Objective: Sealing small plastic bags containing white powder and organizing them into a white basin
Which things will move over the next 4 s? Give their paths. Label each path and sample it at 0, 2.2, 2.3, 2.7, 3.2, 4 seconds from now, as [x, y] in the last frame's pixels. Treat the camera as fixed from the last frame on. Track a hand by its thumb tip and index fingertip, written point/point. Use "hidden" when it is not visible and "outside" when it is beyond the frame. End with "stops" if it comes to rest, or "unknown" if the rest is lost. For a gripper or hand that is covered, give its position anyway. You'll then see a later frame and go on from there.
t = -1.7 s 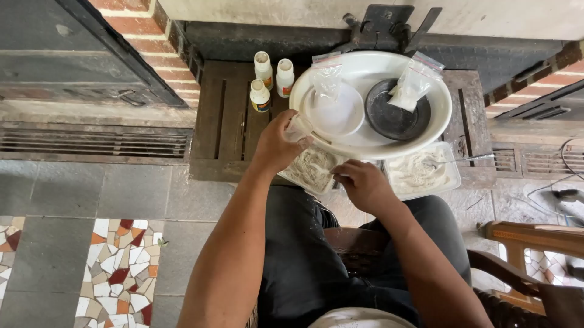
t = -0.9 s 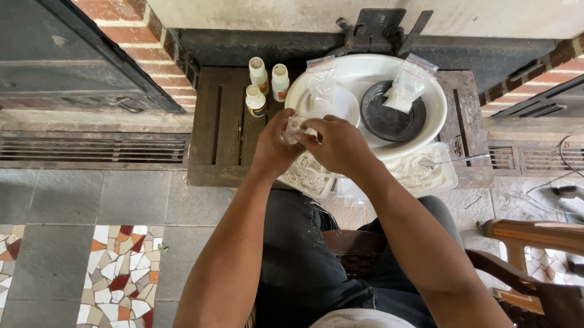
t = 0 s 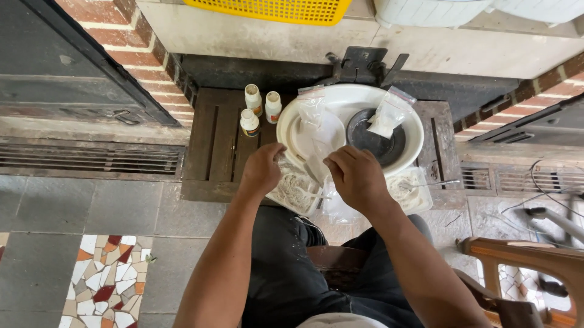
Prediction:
small clear plastic zip bag: [317, 168] [329, 163] [324, 167] [318, 175] [300, 181] [310, 174]
right hand: [327, 160]/[328, 164] [335, 154]/[335, 159] [330, 160]/[331, 164] [325, 172]/[325, 174] [320, 181]/[324, 182] [317, 167]/[311, 169]

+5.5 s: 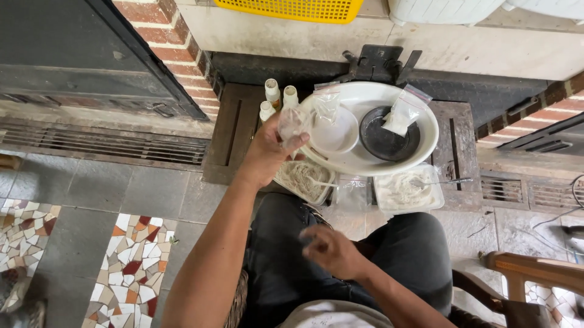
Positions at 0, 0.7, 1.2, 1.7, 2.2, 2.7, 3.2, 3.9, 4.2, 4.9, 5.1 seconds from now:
small clear plastic zip bag: [292, 125] [287, 136] [287, 132] [286, 133] stops
white plastic spoon: [319, 183] [313, 178] [309, 167] [308, 165] [301, 163] [303, 164] [307, 162] [308, 165] [307, 165] [304, 170] [302, 170]
left hand: [307, 138]/[304, 119] [303, 144]/[291, 127] [301, 140]/[288, 121] [300, 139]/[290, 123] [298, 140]/[288, 122] [300, 145]/[295, 130] [300, 142]/[294, 126] [300, 146]/[294, 126] [302, 146]/[293, 125] stops
right hand: [309, 244]/[303, 235] [316, 182]/[321, 176] [317, 172]/[314, 169] [320, 171]/[319, 167] [314, 171]/[312, 169] [317, 173]/[316, 170] [318, 172]/[316, 169] [318, 177]/[316, 172] stops

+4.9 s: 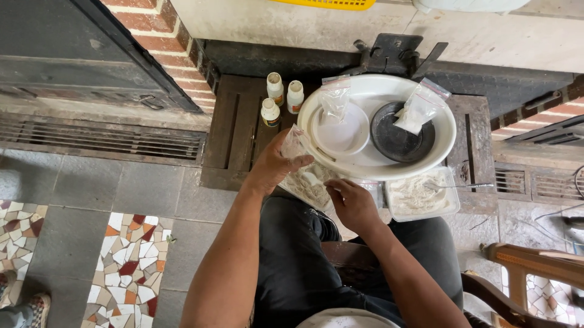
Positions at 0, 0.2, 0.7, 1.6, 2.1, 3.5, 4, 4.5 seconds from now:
small clear plastic zip bag: [294, 144] [293, 143] [293, 145] [294, 146] [297, 147] [305, 155] stops
white plastic spoon: [317, 180] [314, 181] [323, 181] [331, 181] [357, 171] [318, 160] stops
left hand: [318, 155]/[303, 126] [319, 154]/[305, 125] [319, 156]/[304, 126] [320, 156]/[302, 127] [317, 163]/[305, 134] [320, 169]/[311, 142] [324, 168]/[314, 144] [324, 172]/[311, 149]
right hand: [330, 186]/[327, 182] [327, 187]/[324, 183] [334, 187]/[331, 183] [341, 183]/[338, 180] [387, 174]/[379, 173] [320, 165]/[322, 162] [322, 163]/[319, 161] [319, 158]/[320, 156]

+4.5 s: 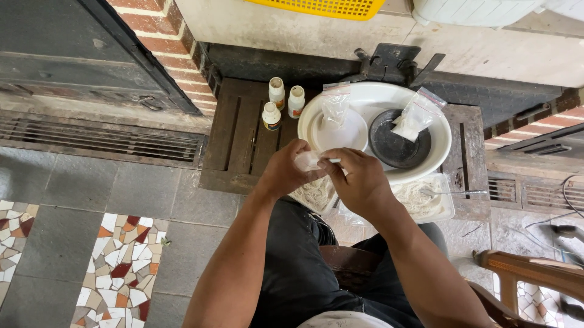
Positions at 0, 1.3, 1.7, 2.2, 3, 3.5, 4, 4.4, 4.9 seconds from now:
small clear plastic zip bag: [306, 162] [302, 157] [303, 155] [311, 149] [308, 160] [310, 157] [311, 156] [311, 161] [303, 155]
white plastic spoon: [319, 161] [373, 145] [363, 148] [327, 147] [375, 149] [378, 151] [378, 154] [376, 151] [370, 158]
left hand: [325, 175]/[312, 152] [322, 166]/[309, 152] [317, 167]/[309, 153] [327, 170]/[305, 133] [321, 173]/[315, 156] [322, 174]/[318, 152] [315, 169]/[312, 145] [322, 180]/[318, 149] [313, 175]/[309, 138]
right hand: [322, 161]/[322, 160] [322, 153]/[323, 146] [318, 158]/[321, 168] [320, 146]/[322, 140] [316, 171]/[312, 160] [323, 161]/[321, 160] [320, 172]/[317, 163] [328, 166]/[330, 175] [312, 175]/[312, 176]

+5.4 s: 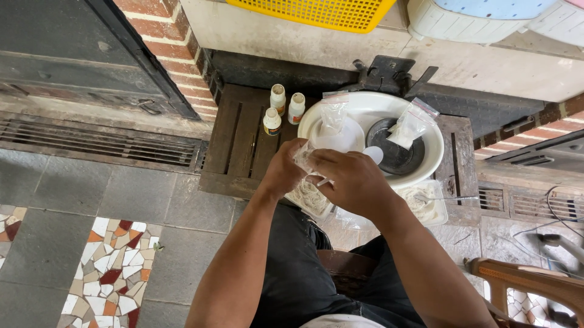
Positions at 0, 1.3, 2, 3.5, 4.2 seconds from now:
white plastic spoon: [370, 157] [353, 136] [323, 185] [322, 189] [332, 189]
left hand: [312, 165]/[313, 152] [318, 169]/[314, 144] [311, 156]/[302, 135] [305, 163]/[297, 142] [300, 169]/[297, 143]
right hand: [316, 174]/[309, 168] [347, 147]/[334, 141] [338, 189]/[334, 187] [332, 195]/[329, 193] [351, 192]/[342, 191]

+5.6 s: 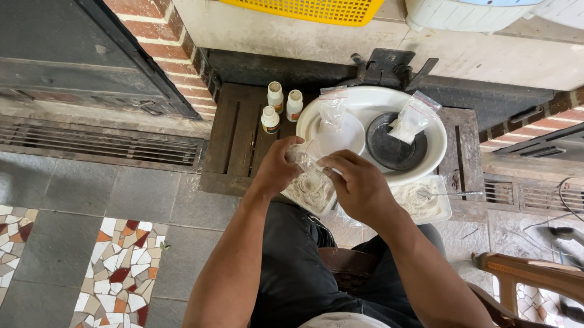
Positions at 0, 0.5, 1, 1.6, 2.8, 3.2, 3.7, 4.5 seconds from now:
white plastic spoon: [315, 162] [317, 160] [318, 163] [320, 163] [318, 179] [316, 180] [313, 177] [318, 181]
left hand: [299, 174]/[303, 146] [321, 174]/[308, 144] [318, 172]/[311, 153] [315, 170]/[310, 151] [312, 157]/[300, 143] stops
right hand: [325, 168]/[320, 163] [321, 159]/[319, 157] [325, 164]/[320, 166] [343, 164]/[336, 165] [331, 190]/[327, 185] [325, 187]/[322, 183] [323, 186]/[319, 182] [334, 189]/[328, 185]

